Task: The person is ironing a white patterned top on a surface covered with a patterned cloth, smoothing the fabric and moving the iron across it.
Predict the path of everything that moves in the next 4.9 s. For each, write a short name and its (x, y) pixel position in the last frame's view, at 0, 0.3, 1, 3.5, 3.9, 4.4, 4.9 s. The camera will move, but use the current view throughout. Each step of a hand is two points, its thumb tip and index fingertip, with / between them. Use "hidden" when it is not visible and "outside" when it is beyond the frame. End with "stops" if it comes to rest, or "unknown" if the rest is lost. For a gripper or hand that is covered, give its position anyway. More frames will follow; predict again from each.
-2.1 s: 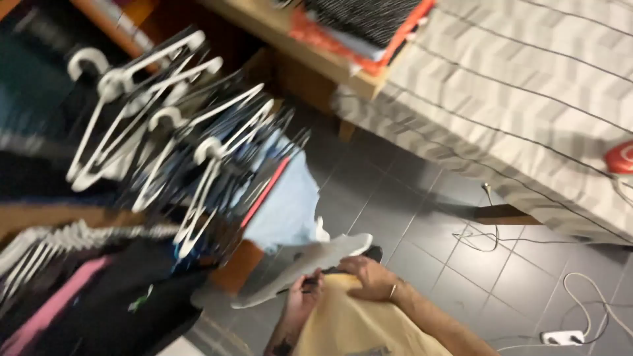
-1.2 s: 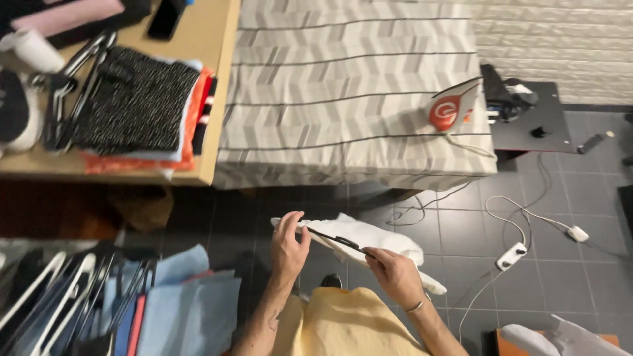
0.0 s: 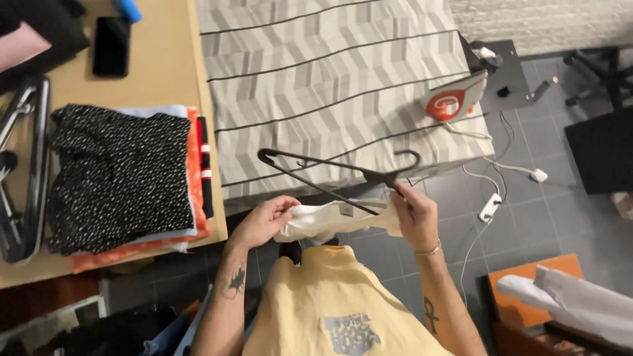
white patterned top: (336, 218) (352, 219) (377, 210) hidden (329, 197) (328, 200) (322, 203)
black plastic hanger: (341, 178) (344, 182) (332, 190) (37, 150) (40, 151) (36, 153) (33, 154)
left hand: (289, 215)/(299, 202) (322, 213)/(327, 180) (295, 217)/(287, 186) (68, 186)/(13, 194) (70, 187)/(13, 196) (66, 186)/(12, 199) (63, 188)/outside
right hand: (396, 194)/(393, 184) (395, 202)/(392, 191) (411, 190)/(409, 181) unknown

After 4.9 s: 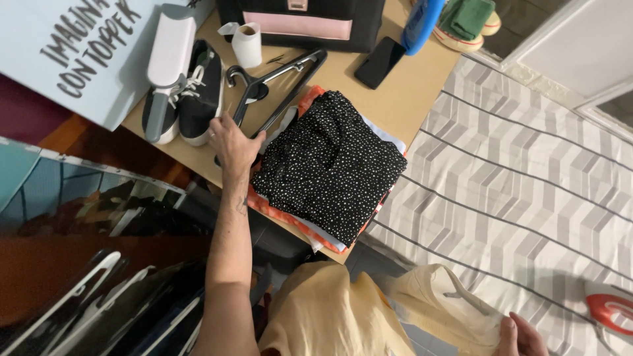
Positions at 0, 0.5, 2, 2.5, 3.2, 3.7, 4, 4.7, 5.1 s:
white patterned top: (440, 307) (443, 313) (444, 314) (478, 337) outside outside outside outside outside
black plastic hanger: (269, 97) (271, 97) (280, 90) hidden hidden hidden hidden hidden hidden
left hand: (265, 132)/(224, 112) (273, 136)/(236, 106) (262, 122)/(222, 99) (408, 259)/(416, 258) outside outside outside (576, 333)/(579, 329) (616, 331)/(595, 317)
right hand: (509, 318)/(511, 314) (502, 328)/(508, 326) (491, 332)/(493, 329) outside/(496, 355) outside outside outside outside outside

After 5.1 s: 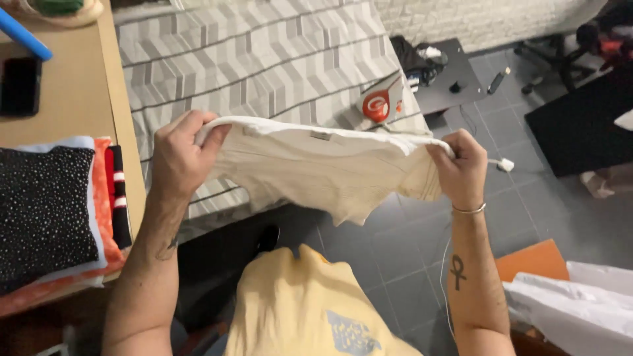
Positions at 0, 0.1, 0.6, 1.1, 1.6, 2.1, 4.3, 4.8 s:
white patterned top: (321, 168) (315, 159) (290, 120) (270, 73) (278, 102) (278, 108) (264, 106) (272, 95)
left hand: (230, 125)/(217, 128) (218, 113)/(206, 116) (188, 77)/(186, 69) (192, 6)/outside (238, 161)/(234, 162) (242, 173)/(238, 179) (252, 153)/(257, 167) (278, 141)/(279, 155)
right hand: (432, 144)/(440, 150) (424, 125)/(432, 128) (385, 79)/(390, 72) (320, 8)/outside (348, 148)/(358, 144) (343, 150)/(347, 155) unknown

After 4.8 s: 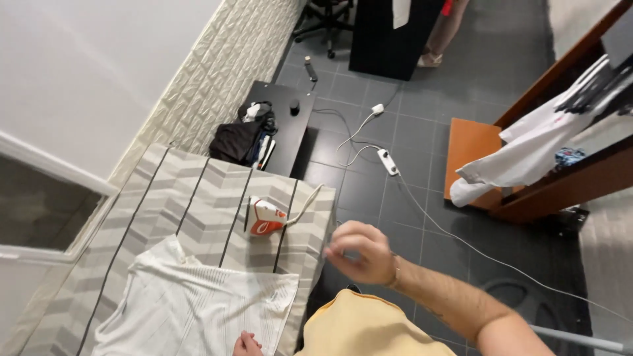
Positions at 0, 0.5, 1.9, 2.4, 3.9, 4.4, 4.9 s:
white patterned top: (193, 309) (195, 293) (189, 300) (178, 331) (206, 309) (200, 307) (188, 312)
left hand: (241, 330)/(255, 337) (266, 312)/(246, 305) (287, 297)/(279, 278) (278, 294)/(279, 301) (179, 241)/(178, 246) (176, 237)/(168, 236) (166, 250)/(170, 246)
right hand: (328, 251)/(334, 249) (375, 266)/(377, 282) (390, 296)/(390, 300) (370, 292)/(370, 296) (292, 285)/(298, 282) (293, 286)/(298, 282) (277, 283)/(291, 276)

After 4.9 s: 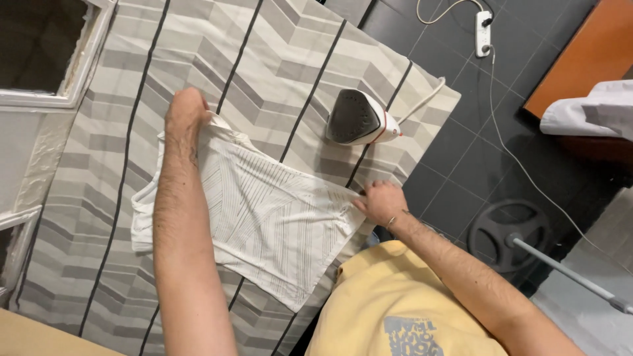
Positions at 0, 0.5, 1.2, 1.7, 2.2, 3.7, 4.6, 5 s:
white patterned top: (245, 208) (240, 204) (235, 200) (245, 201) (214, 196) (260, 202) (244, 201) (253, 209)
left hand: (206, 116)/(209, 110) (197, 116)/(200, 117) (199, 108)/(195, 102) (206, 100)/(204, 95) (255, 137)/(262, 134) (259, 132)/(256, 130) (280, 231)/(277, 229) (304, 292)/(292, 288)
right hand: (354, 202)/(369, 194) (244, 145)/(233, 117) (248, 137)/(252, 133) (254, 131)/(255, 127) (348, 185)/(355, 174) (381, 197)/(386, 201) (379, 194)/(389, 199) (383, 191)/(392, 194)

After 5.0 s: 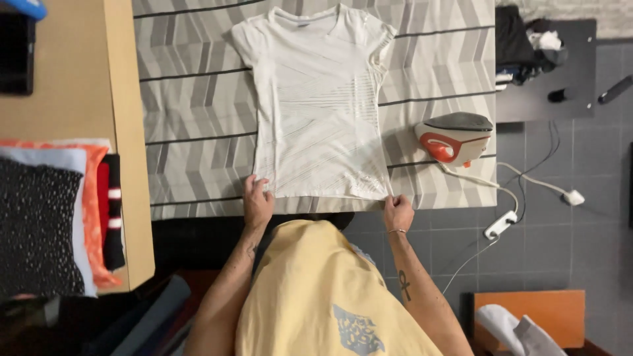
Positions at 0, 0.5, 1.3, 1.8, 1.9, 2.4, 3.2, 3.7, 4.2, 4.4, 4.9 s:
white patterned top: (318, 107) (318, 111) (305, 94) (299, 90) (298, 90) (304, 86) (303, 85) (303, 86) (302, 89) (298, 90) (298, 82)
left hand: (268, 192)/(266, 181) (256, 166)/(249, 157) (258, 50)/(257, 55) (232, 24)/(224, 22) (234, 25)/(231, 16) (239, 40)/(231, 32) (249, 69)/(244, 68) (237, 67)/(235, 65) (230, 58)/(235, 60) (230, 58)/(236, 58) (254, 76)/(258, 68)
right hand: (389, 199)/(393, 207) (306, 203)/(314, 203) (249, 183)/(258, 179) (241, 184)/(258, 179) (243, 185)/(259, 177) (248, 178)/(253, 171) (252, 186)/(259, 184) (254, 187)/(256, 183) (253, 192)/(252, 193) (249, 192)/(251, 189) (237, 193)/(247, 187)

